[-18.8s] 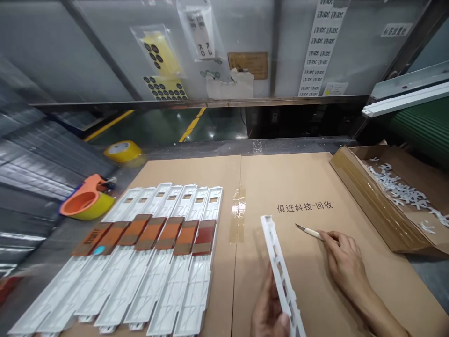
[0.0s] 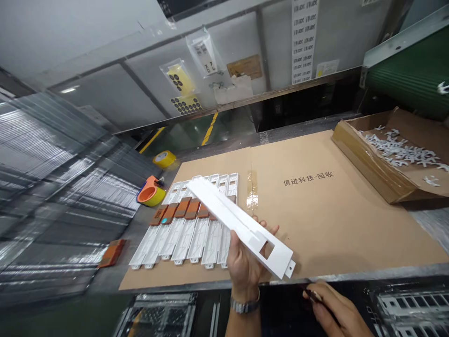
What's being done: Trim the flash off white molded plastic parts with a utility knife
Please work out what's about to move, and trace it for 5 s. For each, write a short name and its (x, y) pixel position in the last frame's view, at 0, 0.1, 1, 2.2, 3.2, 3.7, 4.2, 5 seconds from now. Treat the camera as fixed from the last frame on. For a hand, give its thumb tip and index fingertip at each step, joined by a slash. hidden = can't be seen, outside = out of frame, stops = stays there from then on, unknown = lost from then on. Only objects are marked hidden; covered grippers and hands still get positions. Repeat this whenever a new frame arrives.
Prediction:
utility knife with pale handle: (320, 285) (324, 282) (307, 273) (339, 249) (296, 278) (295, 279) (293, 300) (313, 254)
long white plastic part with one square window: (241, 226) (230, 230) (220, 236) (205, 261) hidden (237, 224) (234, 218) (226, 223)
left hand: (234, 227)/(247, 214) (241, 234)/(246, 225) (250, 236)/(233, 235) (199, 267)/(244, 237) unknown

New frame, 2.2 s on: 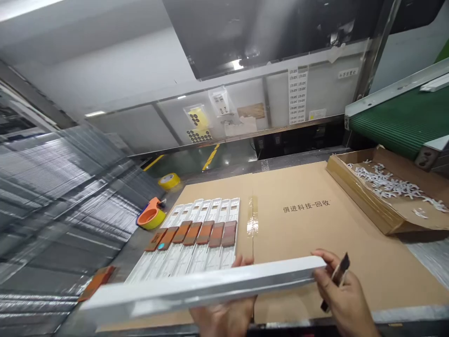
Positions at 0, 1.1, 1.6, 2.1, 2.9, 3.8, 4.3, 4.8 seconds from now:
utility knife with pale handle: (336, 280) (296, 316) (295, 317) outside (312, 286) (298, 294) stops
long white plastic part with one square window: (207, 289) hidden (239, 251) (236, 245) (229, 250) (211, 257) stops
right hand: (314, 268)/(311, 255) (296, 315)/outside (295, 314)/outside (295, 336)/outside (307, 282)/(295, 269) (302, 303)/(295, 294) stops

